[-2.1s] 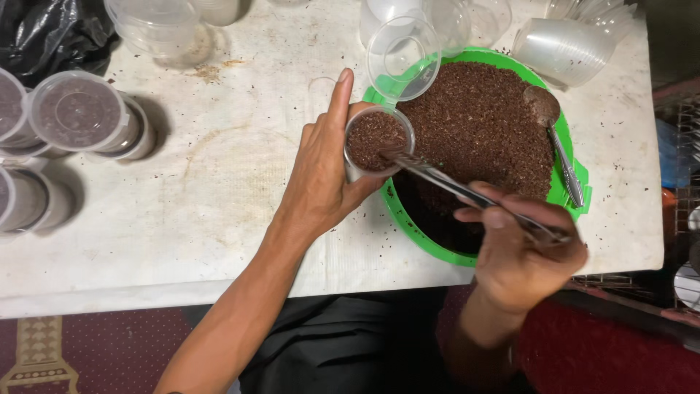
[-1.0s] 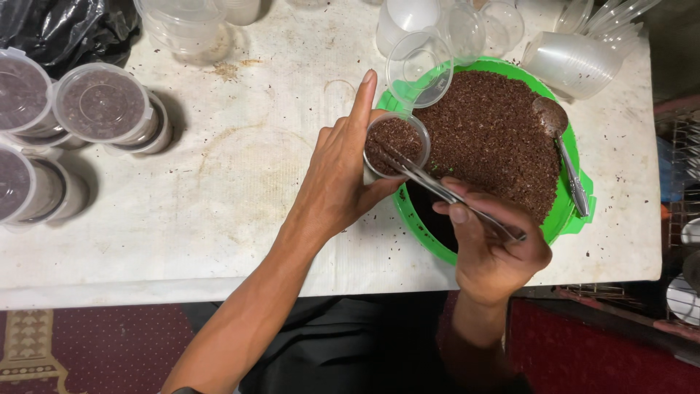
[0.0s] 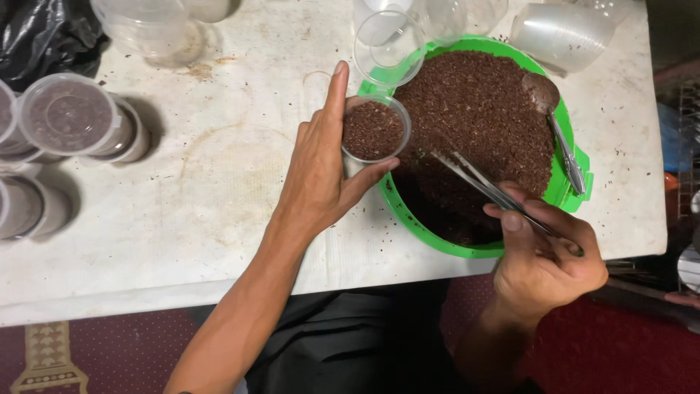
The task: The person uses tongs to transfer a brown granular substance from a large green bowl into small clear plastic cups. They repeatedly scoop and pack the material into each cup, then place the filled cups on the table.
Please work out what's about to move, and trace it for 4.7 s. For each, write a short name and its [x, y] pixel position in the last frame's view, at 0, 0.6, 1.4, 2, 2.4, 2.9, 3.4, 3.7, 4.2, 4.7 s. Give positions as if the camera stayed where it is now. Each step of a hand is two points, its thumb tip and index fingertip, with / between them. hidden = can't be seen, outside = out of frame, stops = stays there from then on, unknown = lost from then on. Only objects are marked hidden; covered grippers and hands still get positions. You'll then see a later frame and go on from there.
metal tongs: [503, 200] [447, 198] [495, 202] [470, 198] [460, 199] [461, 198] [449, 208] [469, 205] [472, 210] [513, 199]
left hand: [399, 163]/[339, 68] [395, 161]/[339, 73] [399, 165]/[344, 75] [395, 167]/[341, 73] [396, 170]/[343, 75] [399, 170]/[347, 75] [389, 181]/[347, 77] [395, 172]/[349, 76] stops
right hand: [514, 207]/[531, 208] [453, 204]/[457, 197] [511, 204]/[521, 205] [478, 204]/[488, 198] [461, 208]/[478, 204] [465, 213]/[490, 240] [450, 217]/[468, 211] [464, 213]/[486, 205] [468, 213]/[486, 212] [510, 203]/[537, 199]

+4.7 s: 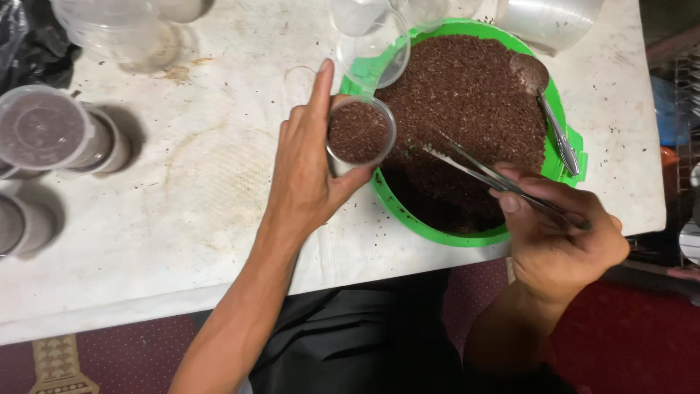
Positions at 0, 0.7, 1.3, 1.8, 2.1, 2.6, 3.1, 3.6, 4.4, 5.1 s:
metal tongs: [503, 184] [433, 183] [493, 179] [437, 173] [444, 172] [431, 173] [437, 170] [450, 183] [423, 191] [497, 194]
left hand: [383, 161]/[323, 72] [383, 154]/[317, 64] [386, 162]/[330, 71] [389, 171]/[330, 69] [389, 169]/[329, 68] [390, 172]/[329, 69] [390, 172]/[325, 67] [385, 163]/[310, 62] [384, 171]/[323, 67] [390, 164]/[330, 68]
right hand: [500, 189]/[527, 183] [434, 191]/[436, 184] [506, 179]/[512, 184] [440, 179]/[450, 176] [449, 178]/[465, 174] [436, 183]/[453, 177] [435, 182]/[455, 171] [458, 201]/[475, 190] [424, 201]/[440, 194] [509, 200]/[528, 199]

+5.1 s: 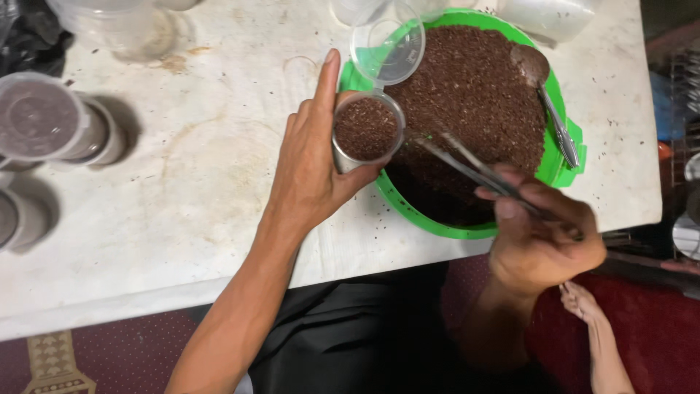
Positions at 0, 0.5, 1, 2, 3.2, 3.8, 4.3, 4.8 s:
clear hinged-lid cup with brown granules: [367, 128] [366, 128] [315, 137] [182, 233] [243, 181] [315, 150] [309, 160] [285, 171]
metal tongs: [498, 186] [439, 186] [492, 166] [250, 231] [395, 184] [416, 151] [464, 156] [381, 179]
left hand: [390, 156]/[330, 58] [388, 155]/[330, 60] [346, 168]/[266, 72] [229, 239]/[104, 204] [290, 200]/[172, 136] [340, 180]/[266, 97] [329, 194]/[260, 109] [320, 194]/[235, 123]
right hand: [510, 192]/[529, 192] [441, 193]/[446, 181] [500, 169]/[516, 167] [255, 236]/[264, 224] [404, 190]/[428, 182] [419, 159]/[420, 144] [468, 154]/[483, 153] [379, 190]/[392, 178]

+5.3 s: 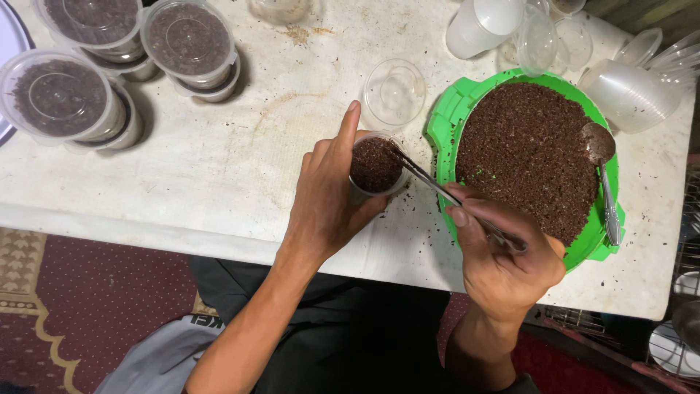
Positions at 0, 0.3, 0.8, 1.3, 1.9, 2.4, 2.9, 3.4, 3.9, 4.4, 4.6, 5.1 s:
clear hinged-lid cup with brown granules: [377, 165] [376, 166] [373, 163] [369, 162] [366, 161] [363, 160] [364, 160] [373, 163] [508, 146] [507, 148] [502, 152] [497, 148]
metal tongs: [455, 198] [447, 195] [455, 206] [451, 223] [431, 189] [448, 217] [441, 222] [466, 215] [540, 239] [549, 240] [539, 237] [537, 232]
left hand: [396, 196]/[353, 107] [388, 201]/[353, 110] [399, 192]/[346, 105] [396, 190]/[339, 106] [398, 187]/[335, 108] [401, 185]/[331, 106] [391, 186]/[332, 106] [394, 194]/[346, 109] [509, 180]/[516, 88] [507, 181]/[519, 94] [499, 184]/[516, 98] [494, 181]/[507, 100]
right hand: [457, 209]/[467, 209] [445, 203]/[454, 200] [449, 211]/[458, 215] [445, 230]/[457, 231] [432, 196]/[439, 198] [450, 224]/[457, 226] [440, 230]/[449, 232] [462, 221]/[478, 224] [541, 248]/[555, 248] [547, 241]/[560, 239] [539, 242]/[550, 237] [540, 235]/[543, 231]

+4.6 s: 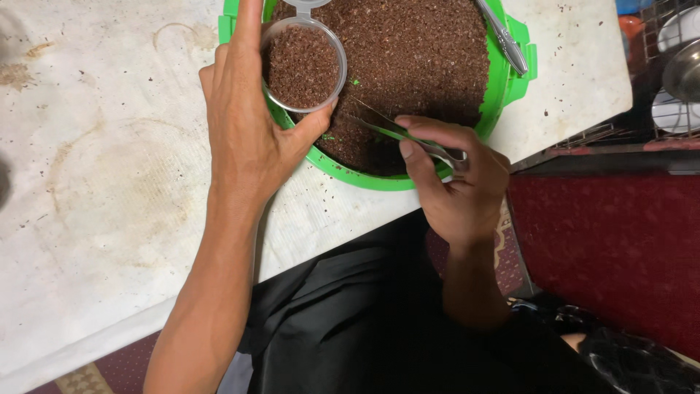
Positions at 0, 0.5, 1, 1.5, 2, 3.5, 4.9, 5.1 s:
clear hinged-lid cup with brown granules: [302, 66] [292, 66] [292, 66] [291, 65] [287, 62] [170, 182] [163, 184] [164, 184]
metal tongs: [405, 135] [397, 132] [477, 110] [414, 119] [406, 120] [316, 141] [306, 142] [308, 143]
left hand: [336, 100]/outside [326, 101]/[245, 4] [329, 98]/outside [327, 103]/outside [322, 106]/outside [228, 183]/[70, 145] [227, 185]/[46, 154] [229, 194]/[44, 158]
right hand: [408, 139]/[415, 127] [401, 134]/[403, 126] [493, 105]/[500, 102] [420, 126]/[435, 113] [405, 136]/[431, 133] [345, 150]/[355, 132] [336, 149]/[345, 129] [338, 151]/[347, 131]

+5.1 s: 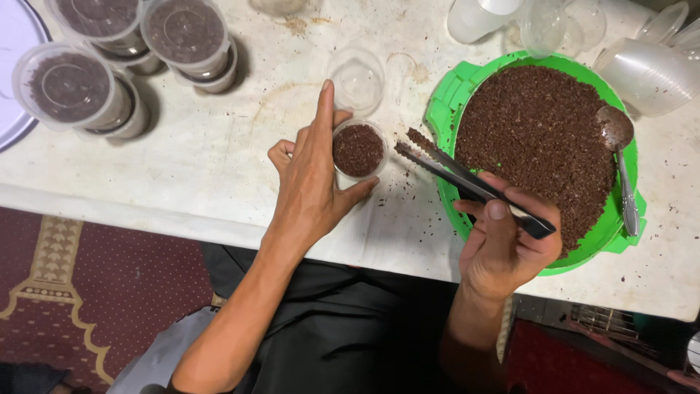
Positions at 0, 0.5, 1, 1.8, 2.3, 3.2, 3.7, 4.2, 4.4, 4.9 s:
clear hinged-lid cup with brown granules: [358, 150] [358, 150] [444, 130] [502, 81] [493, 77] [494, 81] [498, 97] [512, 123] stops
metal tongs: [476, 186] [476, 186] [596, 204] [536, 194] [532, 184] [528, 177] [593, 213] [602, 199] [572, 202] [568, 196]
left hand: [380, 184]/[323, 89] [380, 181]/[323, 93] [464, 169]/[426, 52] [511, 124]/[500, 1] [506, 119]/outside [506, 121]/[491, 2] [497, 135]/[501, 15] [510, 161]/[525, 44] stops
right hand: [499, 205]/[512, 196] [499, 205]/[513, 195] [613, 222]/[631, 218] [538, 202]/[543, 195] [529, 196]/[534, 180] [527, 189]/[535, 175] [599, 218]/[612, 218] [611, 209]/[629, 208] [572, 209]/[592, 210] [567, 206]/[584, 203]

